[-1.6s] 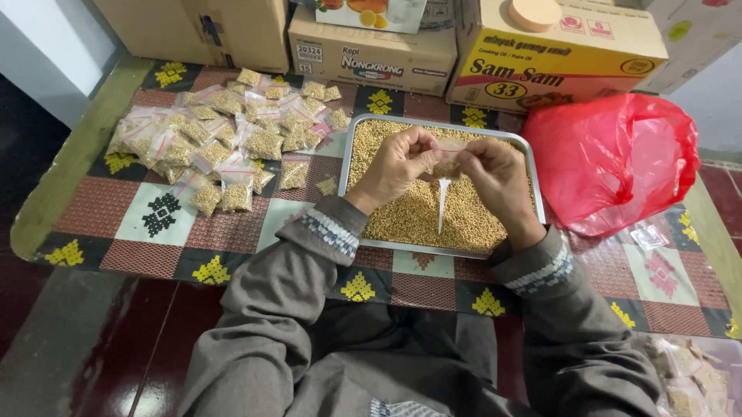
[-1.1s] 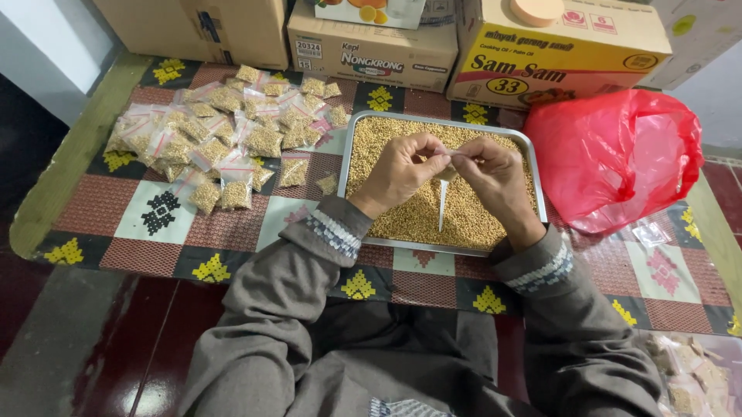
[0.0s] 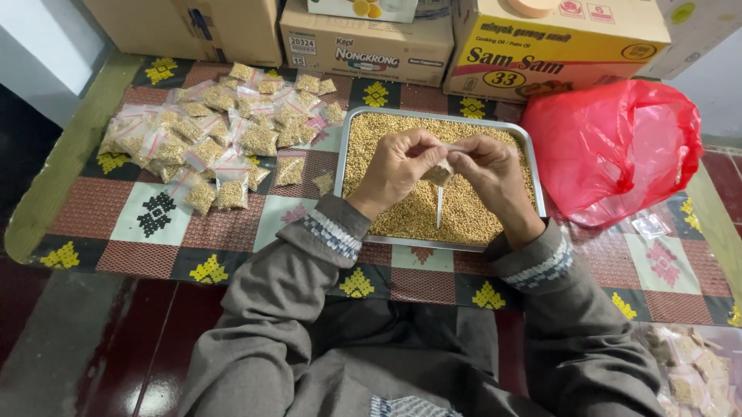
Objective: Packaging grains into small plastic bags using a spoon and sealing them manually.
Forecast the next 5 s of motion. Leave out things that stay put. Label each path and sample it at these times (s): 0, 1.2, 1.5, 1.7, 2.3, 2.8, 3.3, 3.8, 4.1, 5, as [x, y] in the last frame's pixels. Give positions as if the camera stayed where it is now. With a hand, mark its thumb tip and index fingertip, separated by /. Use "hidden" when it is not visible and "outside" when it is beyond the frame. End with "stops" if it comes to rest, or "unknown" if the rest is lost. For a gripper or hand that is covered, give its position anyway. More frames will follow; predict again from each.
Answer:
white plastic spoon: [439, 193] [439, 193] [439, 193] [439, 193] [439, 193] [439, 193] [439, 193] [439, 193] [440, 179] [474, 158]
small clear zip bag: [441, 167] hidden hidden hidden [286, 145] stops
small clear zip bag: hidden hidden [663, 123] [600, 110] [446, 150] [445, 172] [440, 174] [431, 155] [422, 149] [416, 158]
left hand: [447, 151]/[448, 156] [284, 118]/[284, 123] [297, 106]/[300, 110] [345, 111]/[349, 121] [444, 147]/[437, 151] [441, 167]/[441, 187] [449, 182]/[446, 166] [433, 166]/[439, 156] [424, 163]/[431, 152] [420, 170]/[424, 159]
right hand: [444, 153]/[441, 152] [618, 167]/[614, 157] [667, 131]/[662, 132] [603, 127]/[599, 131] [456, 164]/[451, 166] [459, 176]/[455, 170] [450, 183]/[448, 182] [452, 203]/[434, 198] [451, 195]/[437, 189] [508, 146]/[500, 139]

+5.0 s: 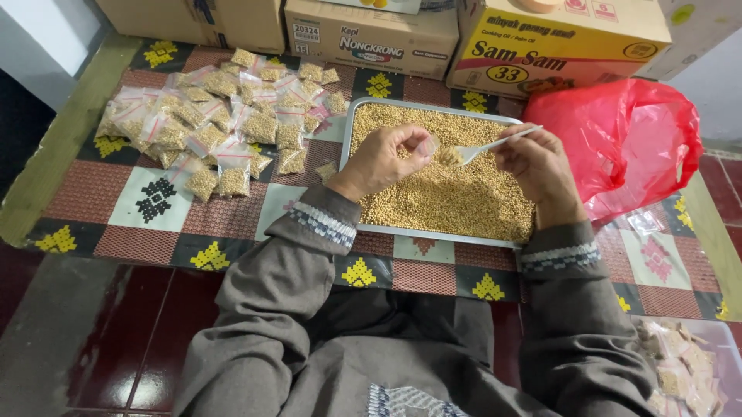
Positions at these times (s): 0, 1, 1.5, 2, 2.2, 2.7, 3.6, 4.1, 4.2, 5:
white plastic spoon: [482, 148] [483, 144] [493, 143] [476, 152] [489, 143] [491, 146] [463, 172] stops
small clear zip bag: [423, 147] [420, 156] [422, 154] [421, 156] [418, 156] [420, 151] [450, 158] [446, 157] [451, 153] [481, 125]
left hand: [427, 160]/[431, 148] [435, 168]/[431, 155] [431, 168]/[427, 151] [428, 170]/[426, 151] [426, 169]/[423, 152] [431, 164]/[430, 148] [462, 168]/[457, 158] [457, 168]/[445, 155] [460, 166]/[447, 157] [464, 124]/[469, 127]
right hand: [514, 139]/[507, 132] [508, 137]/[503, 131] [515, 141]/[508, 131] [507, 142]/[500, 136] [526, 135]/[521, 129] [509, 147]/[503, 143] [445, 174]/[449, 171] [456, 164]/[455, 159] [465, 158]/[463, 155] [472, 131]/[473, 127]

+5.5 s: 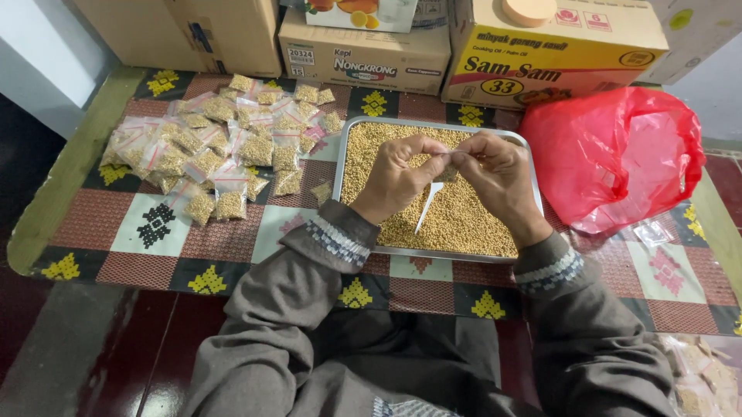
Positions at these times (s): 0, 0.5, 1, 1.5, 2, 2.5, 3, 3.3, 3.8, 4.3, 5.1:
small clear zip bag: [446, 166] [427, 162] [268, 130] stops
small clear zip bag: hidden hidden hidden hidden hidden hidden [656, 146] [623, 112] [457, 138] [436, 142] [431, 144]
left hand: [445, 162]/[450, 162] [424, 152]/[429, 154] [282, 119]/[285, 113] [327, 135]/[329, 139] [335, 142]/[336, 149] [340, 146]/[341, 150] [343, 143]/[347, 147] [380, 138]/[386, 141] [443, 146]/[442, 144] [421, 147]/[426, 150] [413, 147]/[413, 160]
right hand: [445, 156]/[448, 161] [450, 163]/[445, 156] [704, 142]/[697, 141] [624, 183]/[628, 168] [619, 180]/[630, 156] [631, 165]/[633, 158] [662, 148]/[659, 153] [619, 127]/[622, 130] [470, 126]/[456, 125] [448, 137]/[447, 142] [451, 146]/[453, 107]

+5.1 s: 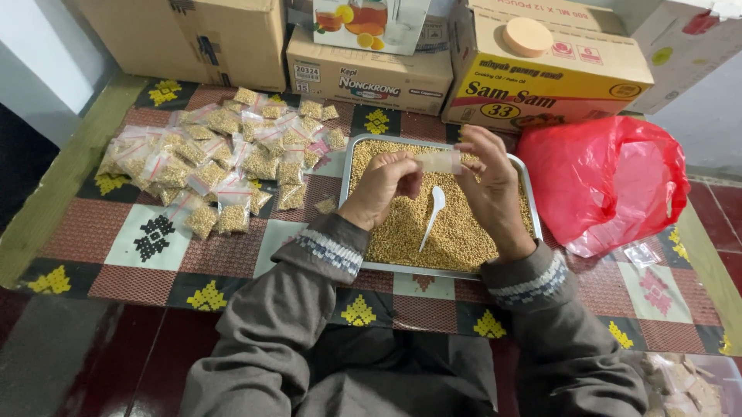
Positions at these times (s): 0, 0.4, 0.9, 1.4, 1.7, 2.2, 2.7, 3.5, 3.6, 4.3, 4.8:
white plastic spoon: [435, 212] [435, 212] [435, 212] [435, 212] [435, 212] [435, 212] [435, 212] [435, 212] [435, 212] [435, 212] [460, 185]
small clear zip bag: [438, 162] [440, 159] [433, 168] [428, 183] [423, 180] [428, 187] [434, 178] [427, 184] [426, 185] [412, 171] [409, 173]
left hand: [420, 165]/[420, 177] [426, 159]/[427, 168] [413, 154]/[417, 165] [444, 192]/[437, 166] [437, 186]/[432, 168] [438, 189]/[437, 173] [433, 179]/[432, 184] [443, 189]/[436, 166] [444, 193]/[436, 165] [424, 171]/[421, 165] [416, 177]/[413, 164]
right hand: [457, 165]/[461, 128] [461, 159]/[456, 161] [449, 166]/[446, 177] [440, 176]/[442, 191] [451, 166]/[446, 179] [441, 180]/[436, 186] [443, 184]/[442, 184] [445, 184]/[434, 176] [444, 187]/[431, 177] [446, 206]/[432, 198] [462, 191]/[454, 182]

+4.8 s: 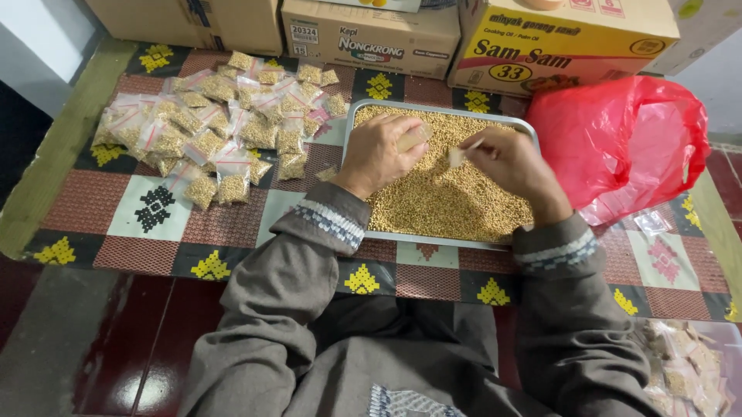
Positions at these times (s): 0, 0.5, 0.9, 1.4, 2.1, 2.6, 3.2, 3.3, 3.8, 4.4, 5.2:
white plastic spoon: [468, 151] [472, 154] [474, 147] [481, 134] [471, 136] [434, 186] stops
small clear zip bag: [414, 138] [415, 141] [413, 145] [417, 151] [417, 148] [420, 137] [443, 157] [445, 159] [445, 164] [362, 123] [313, 118]
left hand: [421, 142]/[418, 128] [424, 148]/[421, 134] [419, 152]/[417, 139] [424, 163]/[421, 145] [422, 160]/[420, 145] [431, 144]/[428, 136] [445, 153]/[446, 157] [447, 156]/[447, 158] [452, 158]/[454, 161] [361, 118]/[364, 126] [318, 118]/[322, 118]
right hand: [470, 157]/[462, 147] [481, 146]/[478, 143] [498, 134]/[494, 130] [509, 124]/[506, 119] [495, 130]/[491, 125] [456, 163]/[450, 153] [456, 153]/[454, 151] [455, 155]/[454, 154] [454, 156]/[453, 158] [623, 125]/[619, 123] [648, 182]/[645, 191]

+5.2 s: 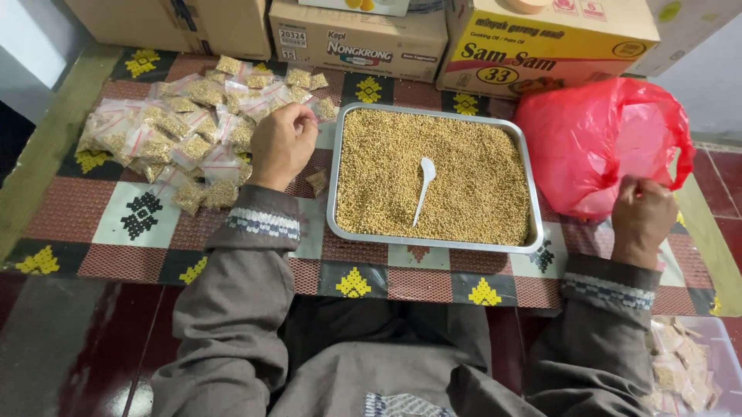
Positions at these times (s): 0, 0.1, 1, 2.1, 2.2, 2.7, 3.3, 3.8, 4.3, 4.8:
white plastic spoon: [424, 185] [424, 185] [424, 185] [424, 185] [424, 185] [424, 185] [424, 185] [475, 157] [507, 174] [526, 156]
small clear zip bag: [304, 123] [304, 122] [299, 144] stops
small clear zip bag: hidden [660, 165] [439, 144] [435, 163] [434, 164] [431, 167] [407, 148] stops
left hand: [309, 123]/[313, 123] [310, 119]/[312, 114] [429, 143]/[431, 147] [429, 151]/[429, 173] [431, 151]/[431, 172] [443, 179]/[435, 153] [421, 157]/[419, 140] [416, 154]/[418, 145] [417, 160]/[412, 143] [416, 157]/[417, 147]
right hand: [635, 181]/[632, 189] [655, 171]/[646, 174] [441, 165]/[442, 170] [454, 169]/[446, 164] [449, 171]/[441, 168] [440, 170]/[437, 178] [434, 201]/[416, 198] [487, 143]/[479, 147] [512, 166]/[509, 163] [540, 140]/[538, 136]

